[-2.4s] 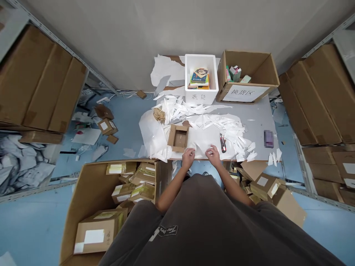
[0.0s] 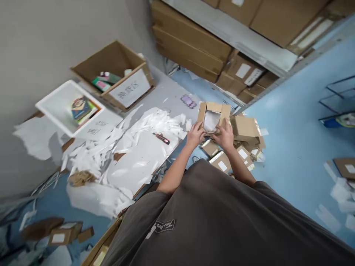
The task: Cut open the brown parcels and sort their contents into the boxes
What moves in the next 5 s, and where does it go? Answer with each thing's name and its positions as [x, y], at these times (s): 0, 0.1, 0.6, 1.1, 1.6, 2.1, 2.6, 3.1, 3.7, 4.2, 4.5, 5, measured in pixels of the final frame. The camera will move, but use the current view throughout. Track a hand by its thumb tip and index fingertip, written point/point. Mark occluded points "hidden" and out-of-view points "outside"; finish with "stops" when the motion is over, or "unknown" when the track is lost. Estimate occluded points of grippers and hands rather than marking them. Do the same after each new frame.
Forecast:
small open cardboard box: [213, 119] [231, 122] [240, 124] hidden hidden hidden hidden hidden hidden hidden hidden hidden
translucent white wrapping sheet: [211, 120] [229, 123] hidden hidden hidden hidden hidden hidden hidden hidden hidden hidden
small brown parcel with yellow tape: [152, 242] [152, 242] [152, 242] [152, 242] [152, 242] [152, 242] [150, 243] [154, 246] [156, 239] outside outside [138, 168]
left hand: [205, 133]/[205, 133] [221, 132]/[221, 133] [227, 135]/[230, 129] [167, 169]/[160, 162] [148, 260]/[134, 265] outside [158, 232]/[151, 235] [163, 242]/[158, 243] [153, 239]/[149, 245] outside outside [138, 170]/[129, 164]
right hand: [213, 134]/[216, 128] [228, 136]/[232, 130] [246, 138]/[249, 133] [190, 137]/[184, 127] [138, 239]/[118, 244] outside [152, 240]/[142, 241] [163, 236]/[153, 237] [166, 237]/[159, 238] [157, 255]/outside [146, 256]/outside [154, 172]/[141, 170]

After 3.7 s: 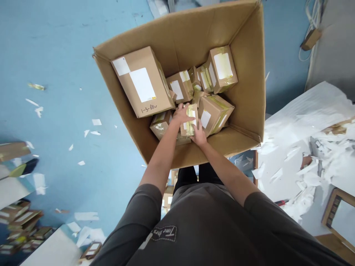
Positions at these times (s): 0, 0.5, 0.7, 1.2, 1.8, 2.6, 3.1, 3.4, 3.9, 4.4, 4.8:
small brown parcel with yellow tape: [190, 120] [203, 132] [250, 161] [296, 194] [292, 192] [306, 199] [313, 200] [300, 185] [310, 191] [309, 195] [315, 200]
left hand: [195, 120]/[188, 104] [211, 132]/[206, 104] [258, 162]/[279, 133] [295, 197]/[309, 191] [276, 195]/[288, 187] [306, 201]/[307, 190] [318, 196]/[325, 183] [304, 184]/[308, 169] [296, 191]/[301, 183] [314, 193]/[316, 178] [301, 202]/[318, 187]
right hand: [187, 137]/[190, 126] [200, 152]/[199, 136] [226, 170]/[242, 160] [267, 191]/[288, 191] [273, 198]/[283, 192] [302, 205]/[304, 196] [318, 208]/[322, 203] [311, 190]/[310, 187] [292, 199]/[296, 193] [314, 204]/[315, 198] [298, 205]/[311, 203]

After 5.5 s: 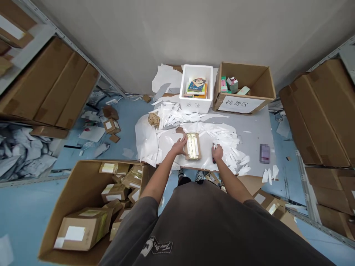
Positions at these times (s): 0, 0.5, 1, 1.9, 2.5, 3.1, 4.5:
red and black utility knife: [214, 153] [216, 146] [212, 150] [203, 159] [212, 150] [206, 153] [206, 161]
left hand: [187, 156]/[188, 136] [191, 157]/[188, 137] [193, 157]/[190, 137] [193, 156]/[192, 138] [195, 158]/[196, 143] [189, 159]/[196, 153] [190, 158]/[195, 153]

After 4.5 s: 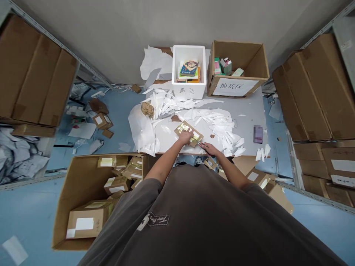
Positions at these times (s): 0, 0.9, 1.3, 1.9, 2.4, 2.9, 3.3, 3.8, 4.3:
small brown parcel with yellow tape: [189, 134] [188, 136] [187, 135] [188, 137] [188, 137] [183, 136] [180, 134] [177, 135] [176, 137]
red and black utility knife: [203, 146] [203, 151] [206, 147] [204, 145] [218, 138] [200, 135] [192, 123] [196, 133] [194, 128]
left hand: [187, 144]/[192, 139] [190, 144]/[193, 135] [191, 139]/[195, 130] [191, 138]/[193, 131] [191, 139]/[192, 132] [185, 136]/[182, 130] [177, 140]/[177, 133] [180, 144]/[183, 138] [184, 145]/[182, 138]
right hand: [200, 145]/[203, 148] [202, 150]/[203, 153] [207, 147]/[206, 149] [202, 146]/[203, 143] [214, 141]/[217, 141] [192, 135]/[197, 136] [186, 126]/[193, 125] [189, 136]/[195, 135] [187, 132]/[194, 130]

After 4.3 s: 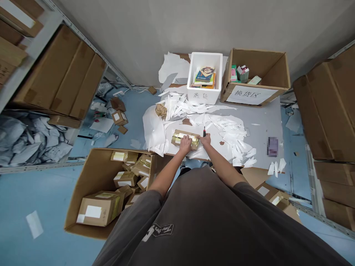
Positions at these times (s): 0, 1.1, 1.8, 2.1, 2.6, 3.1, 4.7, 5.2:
small brown parcel with yellow tape: [186, 140] [185, 141] [187, 140] [185, 139] [187, 140] [188, 139] [195, 141] [192, 140]
red and black utility knife: [205, 133] [201, 144] [201, 146] [212, 150] [208, 146] [205, 147] [208, 147] [208, 149]
left hand: [192, 149]/[191, 141] [190, 152]/[192, 144] [187, 152]/[192, 145] [186, 149]/[190, 143] [193, 146]/[194, 135] [194, 139]/[194, 134] [194, 145]/[188, 139] [187, 141]/[185, 140]
right hand: [197, 137]/[204, 135] [198, 148]/[204, 147] [200, 153]/[202, 148] [213, 153]/[215, 151] [205, 147]/[208, 151] [203, 149]/[205, 148] [204, 140]/[203, 142] [206, 147]/[203, 142]

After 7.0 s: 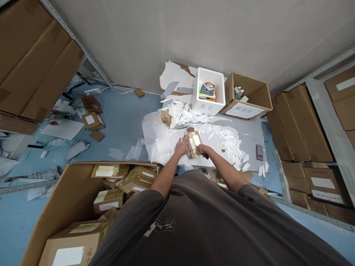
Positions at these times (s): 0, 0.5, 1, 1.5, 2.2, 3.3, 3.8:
red and black utility knife: [204, 154] [211, 158] [209, 147] [207, 154] [208, 159] [215, 157] [204, 155]
left hand: [193, 150]/[190, 137] [193, 150]/[189, 138] [194, 156]/[199, 150] [194, 159]/[198, 150] [195, 157]/[198, 148] [197, 152]/[197, 142] [196, 147]/[195, 142]
right hand: [194, 155]/[198, 155] [207, 157]/[208, 159] [201, 149]/[207, 149] [204, 154]/[206, 156] [205, 160]/[208, 162] [214, 158]/[214, 158] [203, 156]/[204, 156]

